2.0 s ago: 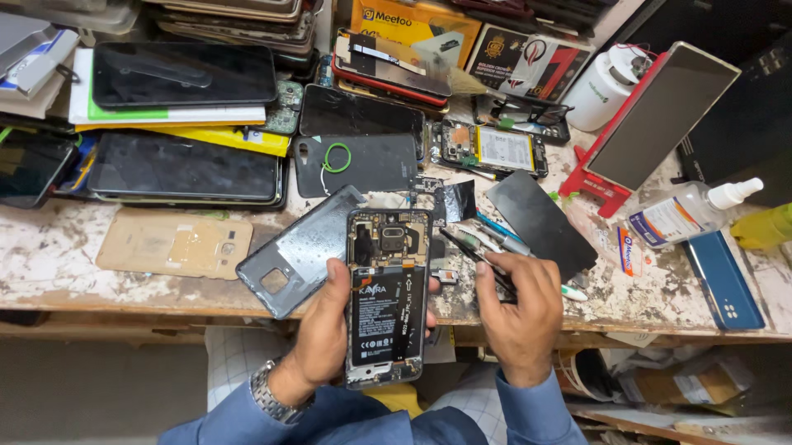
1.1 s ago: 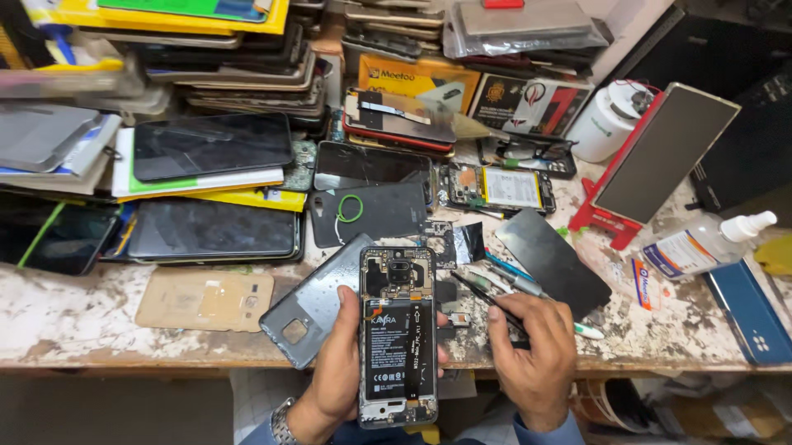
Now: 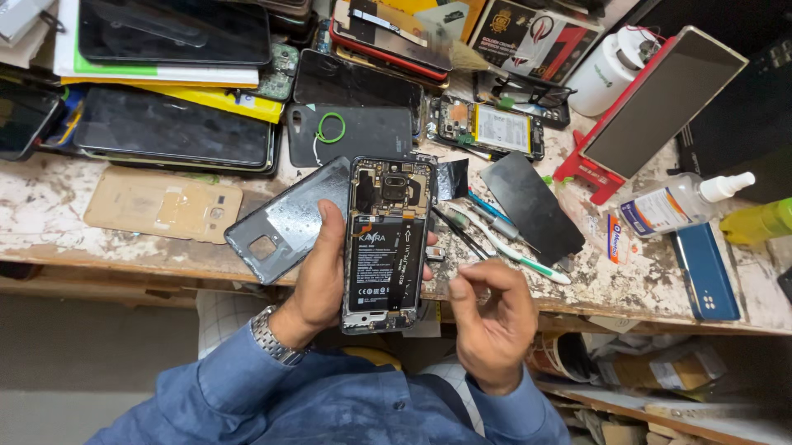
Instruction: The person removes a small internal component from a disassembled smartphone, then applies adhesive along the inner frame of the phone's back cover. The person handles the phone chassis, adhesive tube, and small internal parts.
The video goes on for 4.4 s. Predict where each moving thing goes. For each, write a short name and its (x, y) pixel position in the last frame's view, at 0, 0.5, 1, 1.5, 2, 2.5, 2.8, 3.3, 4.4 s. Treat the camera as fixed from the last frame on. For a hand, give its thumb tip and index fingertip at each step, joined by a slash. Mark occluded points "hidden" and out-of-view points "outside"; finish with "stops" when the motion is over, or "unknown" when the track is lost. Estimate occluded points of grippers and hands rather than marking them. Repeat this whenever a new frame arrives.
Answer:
left hand: (320, 203)/(416, 210) (326, 202)/(424, 214) (330, 202)/(417, 211) (315, 197)/(402, 197) (316, 196)/(413, 204) (313, 196)/(413, 206) (315, 193)/(414, 206) (315, 195)/(416, 211) (313, 197)/(417, 216)
right hand: (454, 279)/(467, 269) (438, 297)/(453, 279) (386, 312)/(412, 251) (358, 342)/(375, 255) (379, 374)/(385, 288) (382, 343)/(406, 253) (386, 379)/(398, 302) (499, 258)/(499, 245) (478, 251)/(480, 241)

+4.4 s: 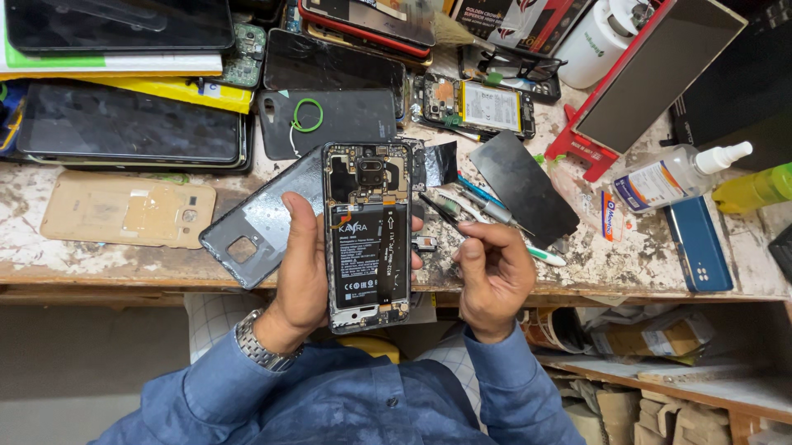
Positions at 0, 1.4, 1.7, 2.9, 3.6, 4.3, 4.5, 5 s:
opened smartphone chassis: (368, 237) (360, 239) (321, 223) (343, 243) (338, 244) stops
left hand: (284, 193)/(402, 207) (287, 200)/(407, 217) (232, 207)/(357, 193) (279, 194)/(386, 212) (271, 202)/(376, 205) (270, 201)/(368, 201) stops
right hand: (468, 241)/(470, 229) (503, 244)/(483, 243) (514, 239)/(498, 232) (484, 233)/(483, 229) (409, 171)/(409, 156) (387, 160)/(390, 151) (390, 158)/(392, 149) (391, 172)/(392, 154)

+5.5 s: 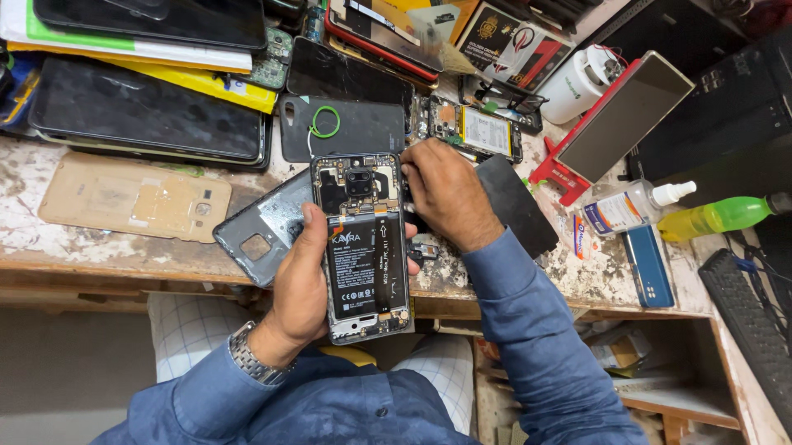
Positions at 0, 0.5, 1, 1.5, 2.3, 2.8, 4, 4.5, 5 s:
opened smartphone chassis: (361, 248) (365, 250) (395, 271) (399, 301) (400, 321) (399, 324) (394, 322) (386, 325) (382, 326)
tiny phone component: hidden hidden (461, 173) (460, 227) hidden hidden hidden hidden hidden
left hand: (306, 204)/(393, 210) (309, 204)/(394, 210) (378, 230)/(404, 213) (391, 252)/(395, 218) (407, 271)/(405, 256) (407, 275)/(404, 263) (397, 275)/(396, 266) (400, 281)/(388, 269) (392, 279)/(382, 268)
right hand: (406, 169)/(409, 160) (412, 166)/(412, 158) (479, 173)/(474, 164) (471, 231)/(474, 218) (424, 275)/(425, 261) (429, 282)/(430, 259) (417, 277)/(415, 260) (411, 281)/(408, 264) (405, 279)/(402, 262)

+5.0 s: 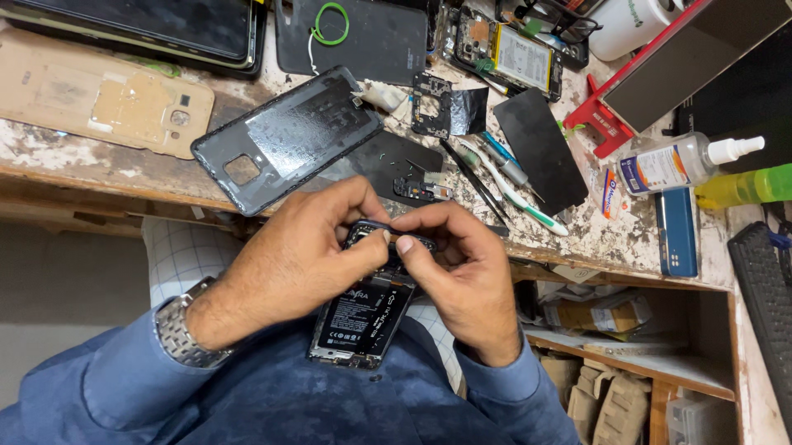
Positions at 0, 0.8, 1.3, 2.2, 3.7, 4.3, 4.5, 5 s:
opened smartphone chassis: (368, 297) (369, 295) (372, 295) (379, 256) (385, 246) (406, 225) stops
left hand: (386, 242)/(376, 227) (380, 239)/(375, 222) (381, 242)/(380, 227) (358, 183)/(375, 156) (292, 117)/(279, 46) (373, 240)/(392, 204) (371, 242)/(391, 203) (369, 234)/(385, 209)
right hand: (402, 243)/(401, 222) (401, 242)/(400, 221) (404, 241)/(407, 222) (417, 256)/(411, 219) (426, 251)/(422, 212) (449, 234)/(443, 198) stops

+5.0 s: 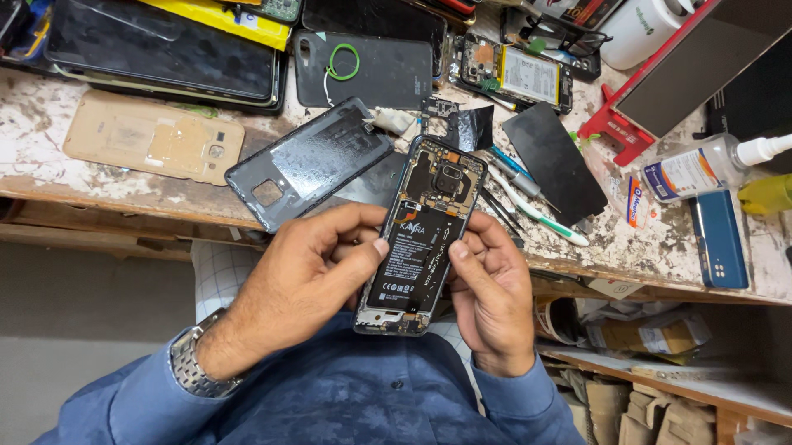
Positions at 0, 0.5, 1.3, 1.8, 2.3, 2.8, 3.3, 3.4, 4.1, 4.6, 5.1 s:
opened smartphone chassis: (418, 236) (427, 228) (421, 231) (437, 226) (443, 222) (440, 220) (419, 205) (415, 198) (423, 194) (294, 183) (358, 172)
left hand: (380, 247)/(396, 225) (381, 240)/(387, 214) (358, 233)/(346, 236) (248, 158)/(264, 173) (408, 252)/(390, 256) (396, 272)/(405, 246) (386, 239)/(385, 232) (384, 235)/(386, 228) (381, 230)/(371, 169) (272, 192)/(347, 146) (294, 127)/(412, 136)
right hand: (460, 244)/(453, 212) (466, 241)/(463, 210) (455, 246)/(462, 215) (476, 241)/(475, 208) (474, 239)/(474, 205) (472, 237)/(472, 208) (464, 246)/(461, 206) (444, 257)/(442, 217) (428, 272)/(441, 226) (393, 301)/(402, 278) (488, 268)/(497, 258)

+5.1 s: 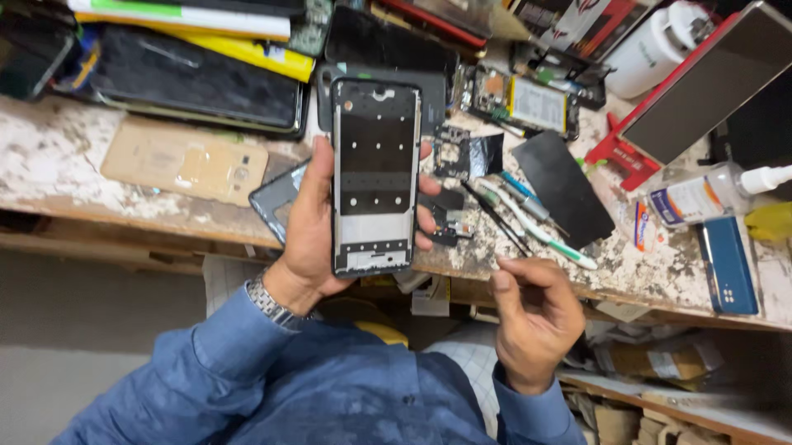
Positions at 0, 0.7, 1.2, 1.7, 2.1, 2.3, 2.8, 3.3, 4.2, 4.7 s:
opened smartphone chassis: (375, 178) (378, 182) (370, 159) (382, 177) (399, 195) (400, 208) (414, 205) (408, 197) (355, 198) (359, 175)
left hand: (316, 135)/(427, 143) (317, 142)/(424, 143) (303, 123)/(416, 129) (322, 128)/(430, 143) (364, 132)/(450, 168) (384, 150)/(448, 196) (376, 149)/(444, 191) (368, 143)/(439, 171) (331, 128)/(398, 164) (289, 131)/(405, 131)
right hand: (499, 273)/(508, 264) (440, 289)/(450, 281) (368, 290)/(358, 256) (394, 280)/(407, 217) (399, 283)/(419, 168) (423, 270)/(426, 153) (444, 318)/(440, 205) (395, 381)/(363, 255) (507, 282)/(527, 278) (607, 250)/(617, 255)

